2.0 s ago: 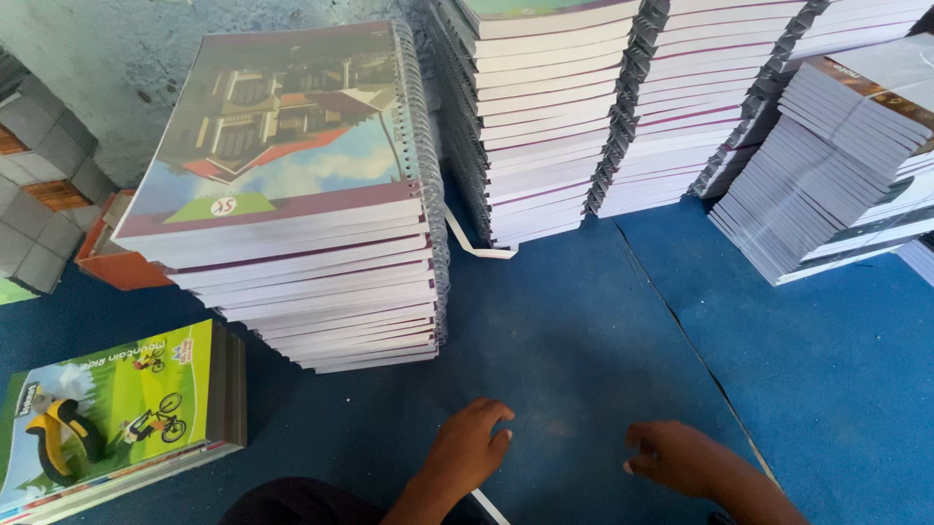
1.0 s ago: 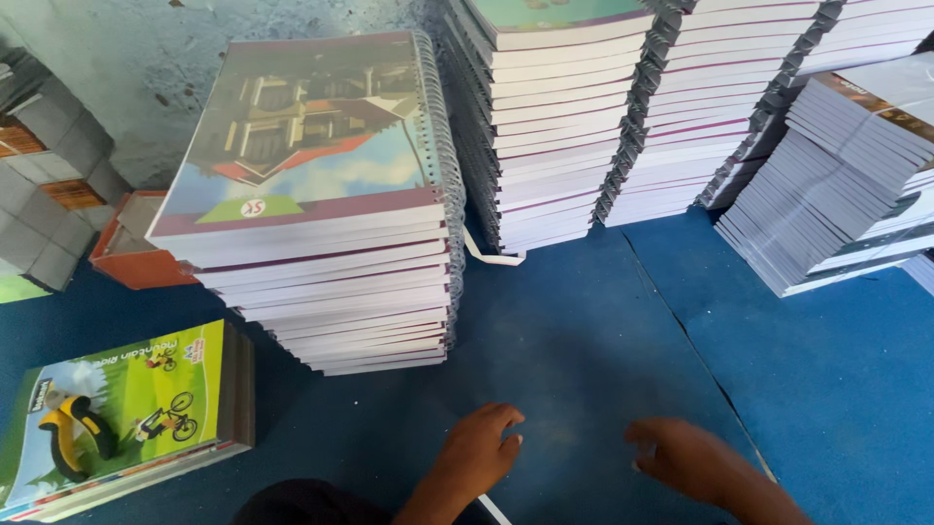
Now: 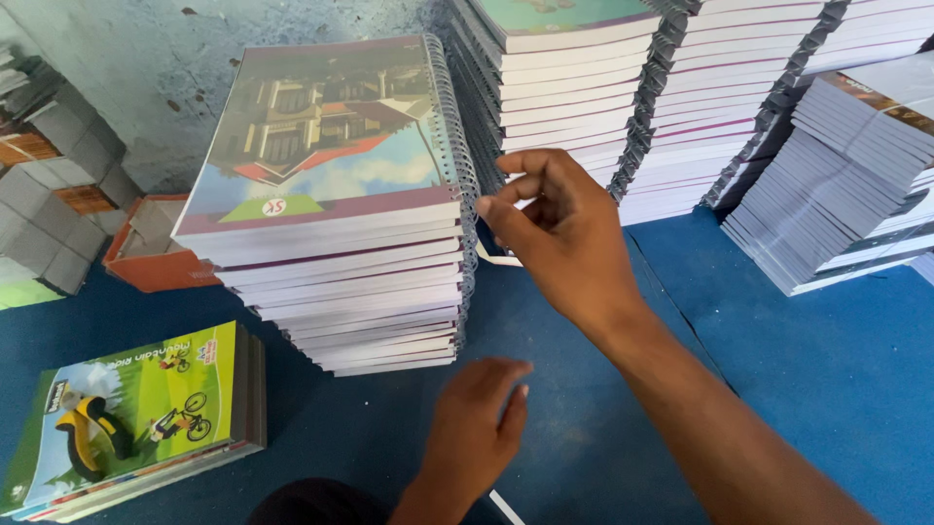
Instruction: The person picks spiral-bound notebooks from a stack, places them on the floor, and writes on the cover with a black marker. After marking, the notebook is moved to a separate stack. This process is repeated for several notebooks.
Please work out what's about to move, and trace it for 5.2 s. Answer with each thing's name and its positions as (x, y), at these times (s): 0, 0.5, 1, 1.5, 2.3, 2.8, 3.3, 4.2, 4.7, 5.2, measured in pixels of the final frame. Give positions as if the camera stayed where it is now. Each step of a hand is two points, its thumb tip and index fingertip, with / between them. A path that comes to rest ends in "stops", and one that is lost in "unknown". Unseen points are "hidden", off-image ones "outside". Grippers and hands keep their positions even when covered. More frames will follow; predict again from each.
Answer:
spiral notebook with house cover: (330, 130) (330, 130) (346, 134) (398, 166) (639, 199) (687, 331) (660, 341) (636, 356) stops
left hand: (522, 391)/(527, 371) (429, 268)/(420, 213) (410, 242)/(410, 212) (480, 278)/(484, 255) (749, 241)/(796, 196) (647, 299)/(567, 192) (594, 356)/(582, 321) (582, 379)/(563, 351) (586, 393)/(563, 340) (584, 398)/(571, 358)
right hand: (486, 205)/(496, 170) (459, 200)/(474, 156) (495, 220)/(505, 160) (519, 253)/(532, 153) (711, 271)/(720, 231) (768, 348)/(763, 315) (721, 360)/(720, 329) (693, 366)/(696, 339) (691, 366)/(696, 339) (687, 352)/(701, 340)

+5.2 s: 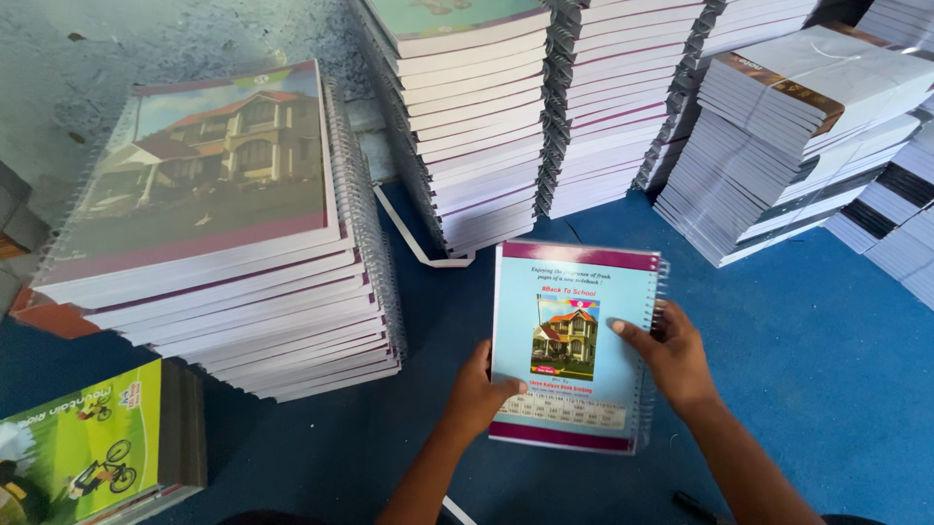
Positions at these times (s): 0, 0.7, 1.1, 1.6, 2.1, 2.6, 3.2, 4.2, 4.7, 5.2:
spiral notebook with house cover: (571, 344) (555, 365) (558, 367) (557, 359) stops
black marker: (698, 508) (698, 508) (698, 508) (698, 508) (723, 508) (663, 392) (591, 345) (610, 344) stops
left hand: (525, 386)/(512, 348) (521, 393)/(510, 366) (516, 385)/(505, 363) (510, 377)/(502, 354) (507, 370)/(499, 357) (573, 369)/(575, 356) (574, 336)/(578, 336) (551, 340)/(548, 333) (577, 365)/(578, 351) (584, 367)/(584, 347)
right hand: (618, 329)/(633, 315) (601, 362)/(620, 321) (613, 360)/(632, 336) (702, 487)/(711, 478) (701, 506)/(705, 495) (641, 365)/(636, 372) (580, 353)/(568, 347) (615, 323)/(608, 325) (626, 312)/(617, 320) (630, 311)/(622, 319)

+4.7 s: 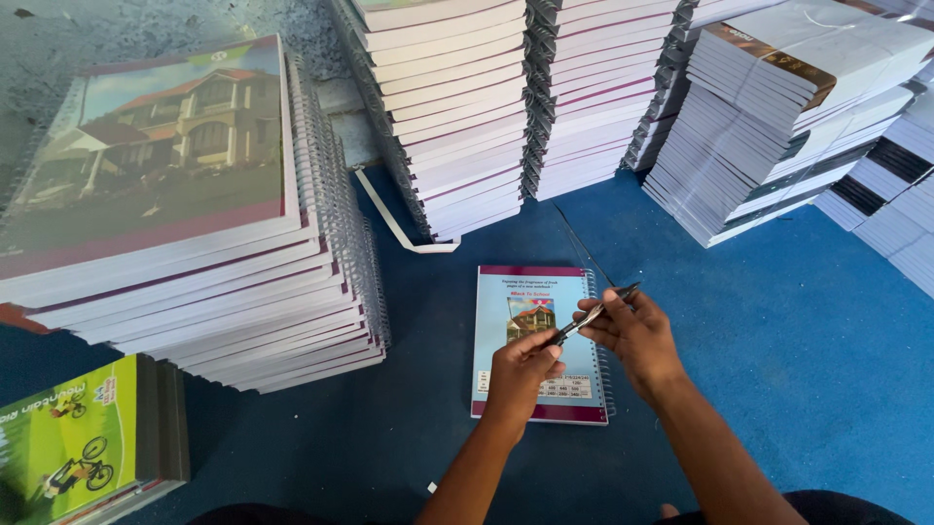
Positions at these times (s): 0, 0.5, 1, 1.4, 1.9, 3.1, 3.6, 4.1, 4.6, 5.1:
black marker: (590, 316) (591, 318) (573, 309) (631, 340) (632, 375) (637, 377) (617, 379) (606, 380) (605, 380) (634, 359)
left hand: (559, 347)/(560, 332) (566, 348)/(566, 328) (559, 340)/(558, 329) (535, 355)/(532, 353) (495, 367)/(477, 367) (499, 366)/(478, 354) stops
right hand: (609, 291)/(599, 299) (613, 290)/(605, 299) (597, 304)/(612, 279) (598, 311)/(603, 318) (612, 358)/(593, 357) (617, 363)/(597, 363) (580, 378)/(578, 372) (573, 380)/(573, 374) (571, 379)/(570, 373) (605, 359)/(600, 364)

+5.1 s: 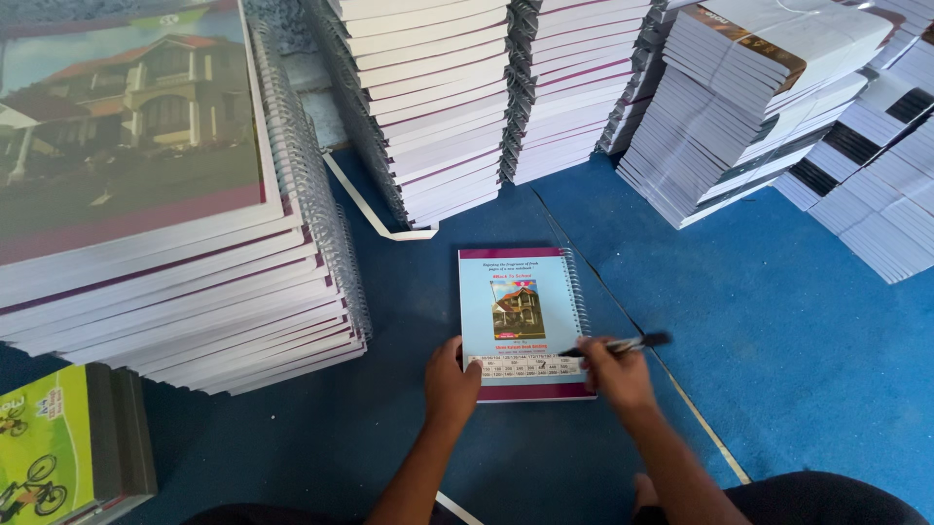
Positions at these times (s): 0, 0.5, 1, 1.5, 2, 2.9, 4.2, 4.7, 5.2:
spiral notebook with house cover: (522, 321) (522, 321) (522, 321) (522, 323) (522, 320) (600, 270) (718, 316) (750, 320) (741, 320)
black marker: (616, 346) (624, 378) (609, 388) stops
left hand: (476, 361)/(463, 339) (473, 359)/(463, 339) (474, 360)/(461, 342) (470, 360)/(457, 342) (475, 360)/(468, 350) (533, 294)/(538, 294) (684, 334)/(677, 325) (725, 343)/(714, 340) (710, 328)/(703, 321)
right hand: (587, 346)/(582, 352) (612, 385)/(632, 403) (608, 389)/(637, 407) (568, 320)/(600, 314) (559, 308)/(571, 322) (631, 243)/(628, 229) (769, 301)/(764, 294) (821, 280)/(812, 289) (804, 308)/(792, 318)

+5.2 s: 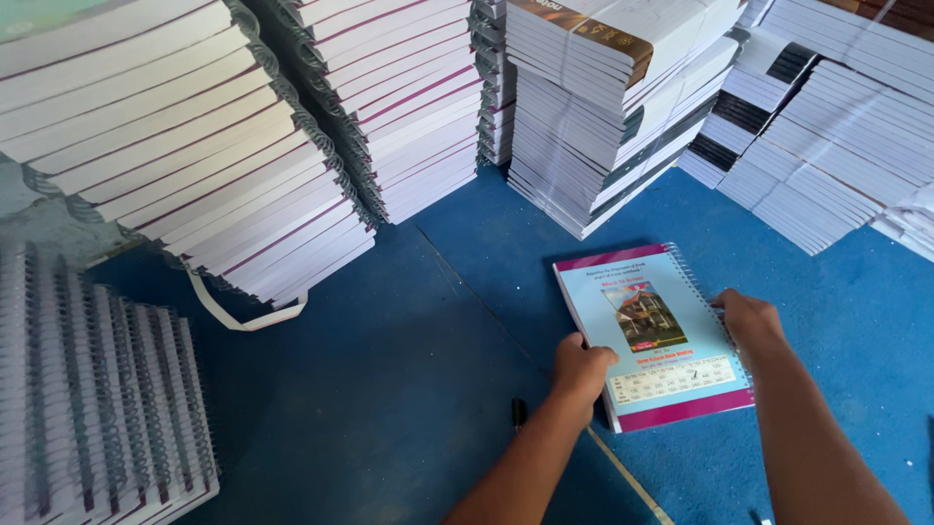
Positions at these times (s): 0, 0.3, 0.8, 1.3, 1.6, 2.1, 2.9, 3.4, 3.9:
spiral notebook with house cover: (651, 334) (643, 332) (625, 332) stops
black marker: (520, 419) (520, 419) (520, 419) (520, 419) (520, 419) (561, 439) (540, 472) stops
left hand: (615, 355)/(611, 343) (614, 362)/(608, 356) (590, 367)/(585, 360) (533, 368)/(527, 361) (468, 406)/(464, 398) (409, 450)/(412, 440) (453, 442)/(453, 433) (506, 421)/(505, 410) (326, 453)/(311, 413)
right hand: (720, 298)/(712, 309) (698, 285)/(692, 282) (668, 284)/(668, 277) (629, 282)/(640, 283) (511, 385)/(547, 387) (545, 429)/(568, 440) (560, 380)/(584, 389) (642, 337)/(652, 343) (490, 346)/(502, 330)

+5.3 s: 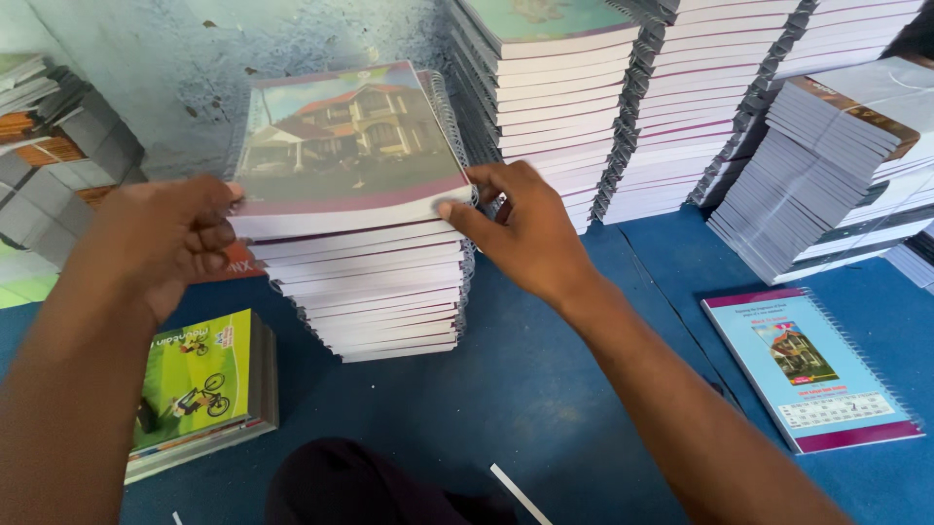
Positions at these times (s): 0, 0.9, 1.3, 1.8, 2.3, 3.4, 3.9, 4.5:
spiral notebook with house cover: (350, 149) (349, 179) (370, 180) (435, 159) (627, 244) (617, 345) (597, 357) (594, 398)
left hand: (225, 191)/(229, 204) (232, 233)/(243, 227) (280, 203)/(294, 206) (380, 160)/(385, 181) (646, 229)/(664, 161) (619, 330)/(609, 307) (589, 336)/(578, 322) (563, 380)/(540, 345)
right hand: (439, 214)/(464, 175) (373, 277)/(359, 251) (408, 274)/(376, 208) (580, 231)/(572, 167) (836, 278)/(841, 213) (736, 301)/(794, 245) (665, 363)/(667, 339) (643, 390)/(648, 384)

